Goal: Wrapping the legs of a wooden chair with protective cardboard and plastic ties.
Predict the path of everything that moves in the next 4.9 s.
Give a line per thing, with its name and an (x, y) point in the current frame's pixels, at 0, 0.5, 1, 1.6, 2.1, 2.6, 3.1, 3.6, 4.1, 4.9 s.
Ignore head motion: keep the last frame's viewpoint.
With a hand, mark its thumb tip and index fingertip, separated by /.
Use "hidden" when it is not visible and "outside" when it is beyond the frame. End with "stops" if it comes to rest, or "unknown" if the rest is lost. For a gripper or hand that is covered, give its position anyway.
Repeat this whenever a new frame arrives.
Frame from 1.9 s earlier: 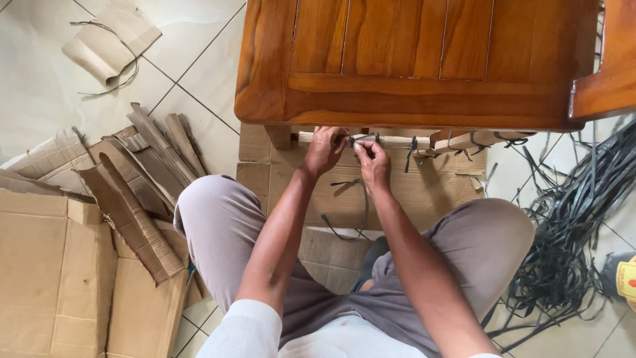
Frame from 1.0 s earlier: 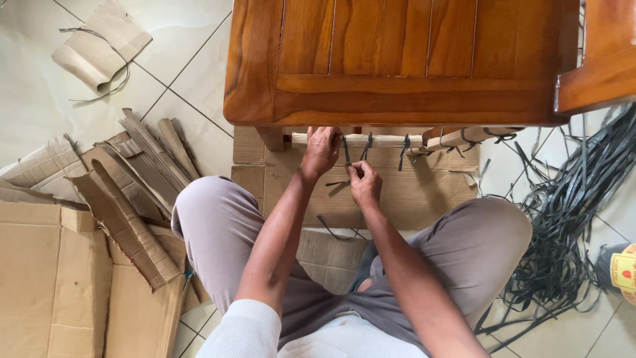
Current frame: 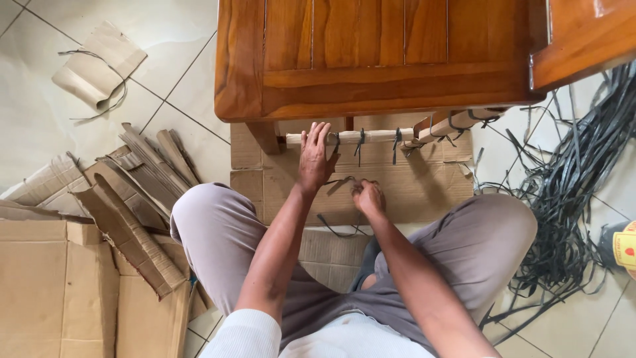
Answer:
black plastic tie: (346, 180) (351, 183) (337, 191) (321, 178) (310, 182) (332, 205) (394, 184) (412, 166) (429, 162) (431, 165)
tangled bunch of black plastic ties: (549, 257) (549, 257) (549, 257) (549, 257) (549, 257) (549, 257) (549, 257) (549, 257) (549, 257) (570, 210)
left hand: (338, 155)/(328, 124) (331, 160)/(328, 152) (335, 165)/(339, 169) (308, 146)/(309, 152) (258, 142)/(263, 143) (309, 151)/(314, 154) (376, 194)/(361, 169) (378, 207)/(379, 185) (384, 208)/(388, 185) (386, 211)/(388, 189)
right hand: (354, 190)/(357, 183) (358, 192)/(360, 189) (343, 172)/(337, 169) (339, 179)/(338, 182) (352, 182)/(353, 188) (374, 188)/(380, 187) (404, 197)/(410, 195) (472, 202)/(486, 202) (526, 211)/(565, 209) (518, 218)/(560, 219)

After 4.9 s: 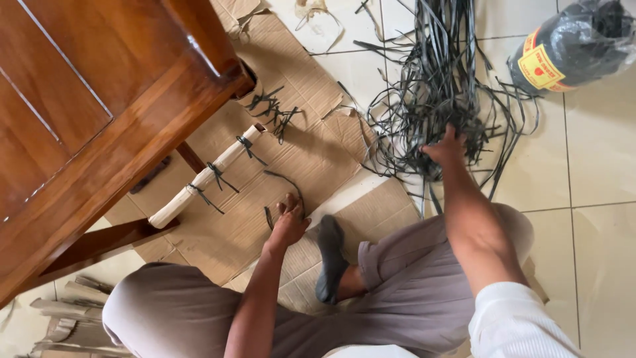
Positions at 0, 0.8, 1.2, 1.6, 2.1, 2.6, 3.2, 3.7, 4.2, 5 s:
black plastic tie: (290, 182) (292, 183) (292, 183) (279, 196) (267, 205) (259, 230) (270, 228) hidden hidden hidden
black plastic tie: hidden hidden hidden hidden hidden hidden hidden (263, 174) (262, 220) (211, 229)
tangled bunch of black plastic ties: (437, 129) (381, 150) (348, 164) (317, 200) (298, 215) (322, 196) (340, 172) (277, 207) stops
left hand: (310, 222)/(300, 199) (310, 218)/(302, 199) (302, 217)/(296, 204) (277, 194)/(278, 195) (276, 206)/(286, 206) (241, 225)/(250, 228) (277, 245)/(274, 246) (253, 222)/(250, 210) (239, 209)/(246, 207) (194, 220)/(197, 218)
right hand: (420, 146)/(455, 121) (344, 160)/(348, 155) (328, 165)/(324, 161) (300, 168)/(296, 174) (266, 163)/(260, 173) (265, 177)/(272, 166) (313, 185)/(312, 181) (272, 168)/(272, 167) (237, 190)/(235, 193) (220, 229)/(221, 231)

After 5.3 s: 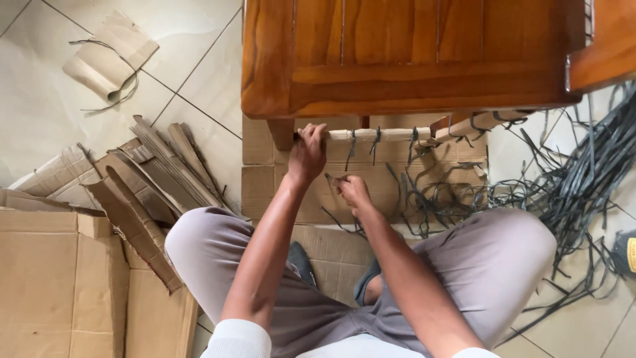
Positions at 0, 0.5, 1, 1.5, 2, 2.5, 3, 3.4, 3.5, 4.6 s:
black plastic tie: (326, 175) (326, 187) (330, 187) (323, 180) (314, 140) stops
left hand: (323, 140)/(323, 125) (328, 151)/(327, 148) (326, 144)/(319, 129) (321, 132)/(319, 132) (314, 146)/(309, 143) (313, 146)/(316, 141) (314, 147)/(314, 144) (315, 148)/(316, 144) (314, 147)/(315, 144) (303, 142)/(306, 144)
right hand: (334, 179)/(333, 183) (336, 157)/(331, 159) (332, 160)/(329, 162) (325, 165)/(322, 165) (316, 171)/(310, 164) (319, 158)/(319, 155) (323, 145)/(324, 141) (322, 143)/(324, 142) (322, 144)/(323, 141) (324, 143)/(322, 147)

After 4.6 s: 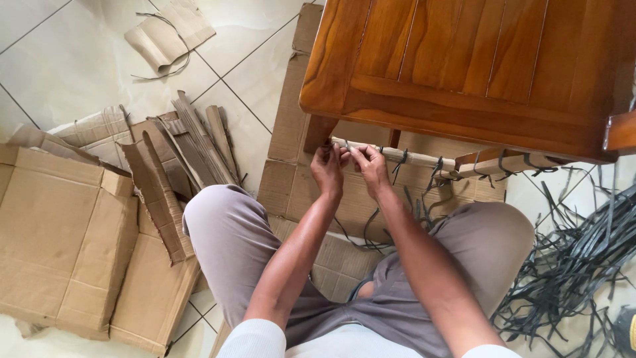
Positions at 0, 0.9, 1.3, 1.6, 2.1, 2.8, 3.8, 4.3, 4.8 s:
left hand: (334, 145)/(336, 147) (334, 146)/(333, 145) (339, 147)/(338, 147) (339, 146)/(338, 149) (350, 152)/(347, 149) (345, 156)/(344, 151) stops
right hand: (354, 149)/(351, 153) (353, 164)/(354, 163) (352, 165)/(352, 167) (354, 158)/(350, 159) (353, 157)/(351, 151) (351, 153)/(352, 153) (348, 157)/(349, 156) (350, 155)/(349, 154) (350, 159)/(350, 162)

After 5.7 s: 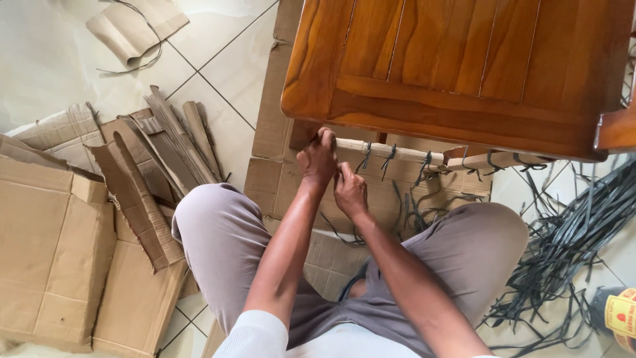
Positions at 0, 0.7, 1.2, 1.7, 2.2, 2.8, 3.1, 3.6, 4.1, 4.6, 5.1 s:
curved cardboard strip: (154, 152) (154, 152) (154, 152) (154, 152) (154, 152) (154, 152) (151, 206) (157, 197) (202, 191) (203, 210) (231, 219)
left hand: (331, 143)/(331, 138) (336, 145)/(333, 124) (367, 177)/(367, 162) (374, 205)/(371, 203) (336, 205)/(332, 205) (243, 233)/(227, 224) (230, 232)/(213, 226) (227, 230)/(203, 228) (266, 236)/(257, 220) (241, 234)/(227, 231) (219, 229)/(207, 215)
right hand: (337, 171)/(337, 168) (342, 179)/(341, 180) (369, 190)/(371, 189) (373, 207)/(373, 202) (336, 206)/(336, 202) (278, 230)/(277, 225) (281, 231)/(280, 226) (281, 232)/(281, 227) (256, 194)/(249, 195) (257, 214)/(250, 202) (280, 231)/(271, 225)

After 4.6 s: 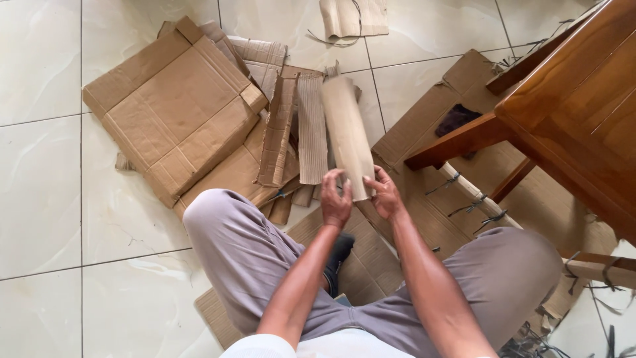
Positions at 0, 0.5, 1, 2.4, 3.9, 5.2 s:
wooden chair: (581, 119) (581, 119) (581, 119) (581, 119) outside outside
curved cardboard strip: (348, 139) (355, 163) (364, 163) (466, 134) (444, 124) (451, 106)
left hand: (348, 181)/(341, 171) (341, 163)/(334, 151) (351, 164)/(349, 157) (485, 148)/(486, 98) (482, 127)/(478, 113) (495, 106)/(497, 80)
right hand: (366, 177)/(365, 166) (359, 210)/(354, 201) (354, 194)/(355, 173) (466, 153)/(473, 147) (585, 185)/(589, 174) outside

